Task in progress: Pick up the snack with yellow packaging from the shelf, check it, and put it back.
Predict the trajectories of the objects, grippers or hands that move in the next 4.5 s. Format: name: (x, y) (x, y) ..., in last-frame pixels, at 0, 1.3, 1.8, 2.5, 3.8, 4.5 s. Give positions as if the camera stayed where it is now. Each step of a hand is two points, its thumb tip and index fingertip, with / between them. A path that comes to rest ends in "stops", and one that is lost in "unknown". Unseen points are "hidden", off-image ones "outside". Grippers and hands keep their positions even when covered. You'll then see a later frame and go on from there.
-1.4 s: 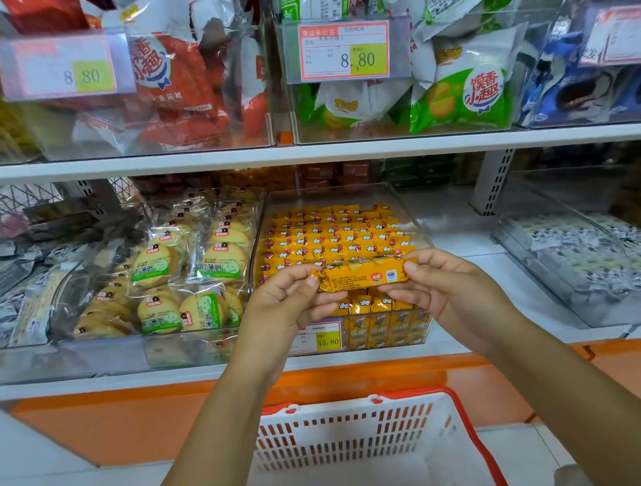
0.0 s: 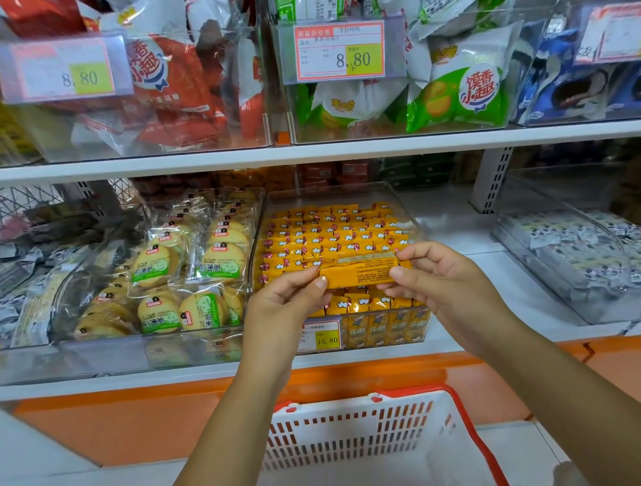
yellow wrapped snack bar: (361, 271) (422, 236) (408, 262) hidden hidden hidden
yellow wrapped snack bar: hidden hidden hidden (399, 247) (363, 275) (355, 270)
left hand: (322, 284)/(320, 267) (389, 260)/(386, 244) (385, 266)/(385, 254) (392, 263)/(394, 249) (316, 280)/(331, 261) (308, 268)/(319, 270)
right hand: (395, 273)/(393, 258) (435, 228)/(422, 212) (406, 257)/(404, 258) (403, 244)/(398, 245) (407, 268)/(393, 263) (396, 264)/(405, 265)

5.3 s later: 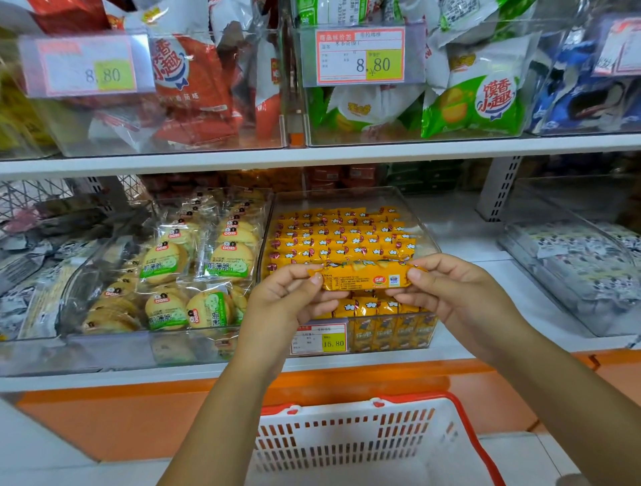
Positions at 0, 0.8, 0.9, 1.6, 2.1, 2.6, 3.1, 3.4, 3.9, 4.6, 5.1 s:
yellow wrapped snack bar: (366, 276) (367, 273) (367, 272) (371, 269) (437, 231) (414, 250) hidden hidden hidden hidden hidden
yellow wrapped snack bar: hidden hidden hidden hidden hidden hidden hidden (392, 256) (406, 242) (370, 287) (368, 272)
left hand: (318, 279)/(323, 272) (320, 273)/(314, 272) (322, 272)/(318, 267) (330, 275)/(334, 267) (376, 265)/(373, 242) (389, 274)/(389, 253) (391, 283)/(389, 252) (390, 283)/(389, 255) (392, 279)/(375, 233) (342, 288)/(335, 274) (327, 293)/(331, 263)
right hand: (417, 277)/(398, 268) (411, 273)/(412, 272) (412, 270)/(421, 261) (408, 275)/(399, 250) (448, 227)/(457, 211) (410, 241)/(405, 239) (395, 251)/(389, 248) (384, 243)/(383, 245) (426, 229)/(415, 227) (404, 286)/(402, 275) (409, 281)/(389, 256)

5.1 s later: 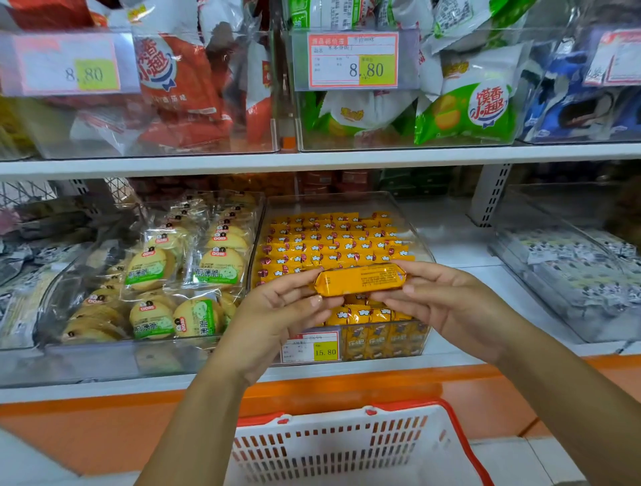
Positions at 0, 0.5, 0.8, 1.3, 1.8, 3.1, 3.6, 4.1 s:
yellow wrapped snack bar: (361, 280) (359, 277) (359, 276) (358, 277) (356, 274) (360, 273) (365, 284) (402, 237)
left hand: (319, 301)/(323, 270) (311, 279)/(308, 291) (311, 277)/(315, 274) (312, 286)/(318, 271) (314, 288)/(316, 281) (322, 294)/(318, 269) (321, 281)/(312, 304) (357, 276)/(357, 252)
right hand: (402, 288)/(382, 263) (405, 275)/(405, 282) (401, 276)/(407, 268) (397, 280)/(391, 273) (401, 281)/(386, 268) (402, 284)/(387, 257) (400, 276)/(400, 278) (411, 231)/(412, 219)

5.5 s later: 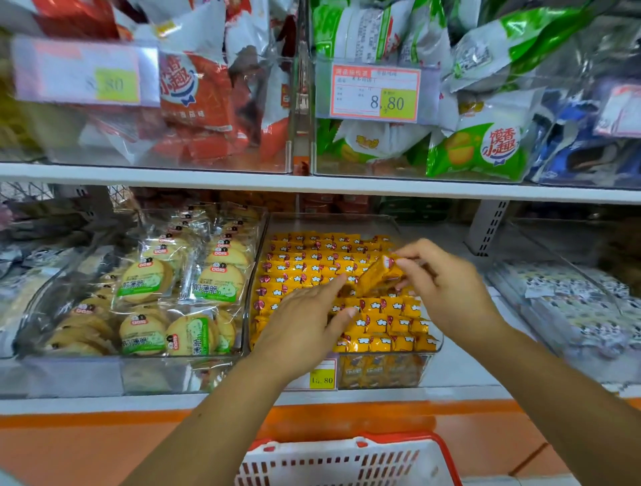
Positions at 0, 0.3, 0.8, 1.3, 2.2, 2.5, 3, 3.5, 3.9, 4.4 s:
yellow wrapped snack bar: (381, 275) (384, 289) (370, 314) (360, 307) (362, 308) (360, 311) (361, 307) (360, 311) stops
left hand: (355, 307)/(348, 269) (355, 310)/(357, 299) (333, 315)/(332, 295) (314, 320)/(327, 288) (319, 308)/(325, 299) (318, 318)/(317, 301) (316, 323)/(318, 293) (310, 305)/(305, 319) (313, 304)/(320, 298) (308, 308)/(318, 297)
right hand: (399, 259)/(392, 262) (429, 281)/(425, 282) (403, 314)/(402, 305) (408, 309)/(389, 298) (403, 312)/(399, 307) (400, 321)/(393, 303) (401, 329)/(391, 296) (403, 310)/(397, 316) (405, 308)/(396, 304) (397, 321)/(390, 305)

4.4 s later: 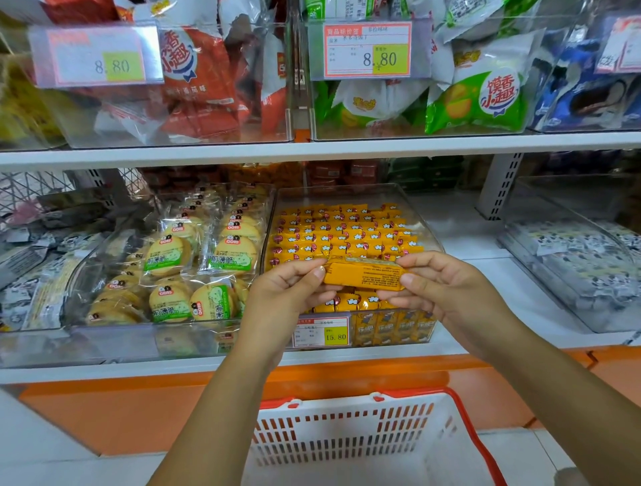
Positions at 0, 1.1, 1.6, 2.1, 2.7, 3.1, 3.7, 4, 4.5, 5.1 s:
yellow wrapped snack bar: (364, 274) (410, 241) (377, 250) hidden hidden hidden hidden hidden hidden hidden
yellow wrapped snack bar: hidden hidden hidden (358, 256) (377, 247) (368, 265) (367, 258) (368, 258) (359, 257) (362, 257)
left hand: (318, 272)/(327, 261) (354, 273)/(351, 257) (350, 273)/(354, 253) (349, 273)/(354, 256) (349, 268)/(346, 247) (340, 273)/(337, 251) (330, 277)/(333, 247) (325, 262)/(327, 273) (319, 257)/(324, 251) (319, 269)/(323, 246)
right hand: (402, 277)/(396, 264) (421, 244)/(430, 234) (372, 250)/(372, 248) (351, 251)/(351, 255) (418, 234)/(411, 234) (397, 262)/(402, 257) (406, 272)/(392, 249) (404, 254)/(410, 261) (392, 264)/(391, 253) (399, 269)/(390, 246)

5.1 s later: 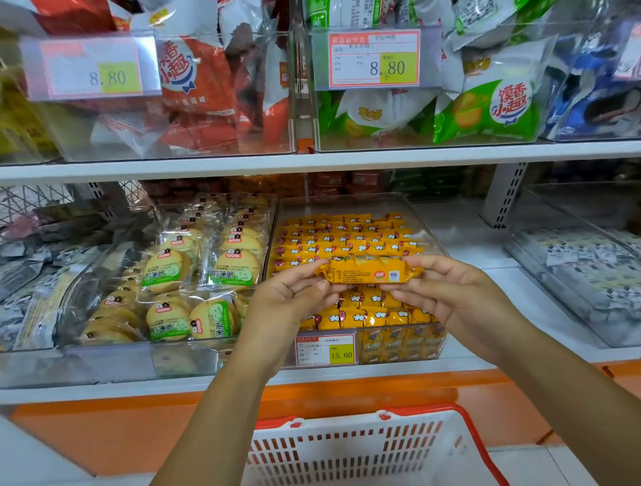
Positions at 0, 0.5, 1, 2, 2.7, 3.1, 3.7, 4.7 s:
yellow wrapped snack bar: (369, 271) (367, 276) (367, 275) (375, 270) (390, 236) (373, 244) hidden hidden
left hand: (323, 284)/(327, 259) (321, 277)/(323, 286) (322, 273)/(315, 266) (333, 291)/(333, 265) (348, 280)/(342, 253) (342, 285)/(342, 266) (350, 296)/(341, 259) (342, 287)/(333, 257)
right hand: (407, 283)/(397, 259) (408, 278)/(406, 282) (405, 271)/(415, 261) (410, 284)/(401, 251) (401, 226)/(405, 216) (368, 241)/(369, 231) (359, 268)/(367, 278) (413, 252)/(407, 253)

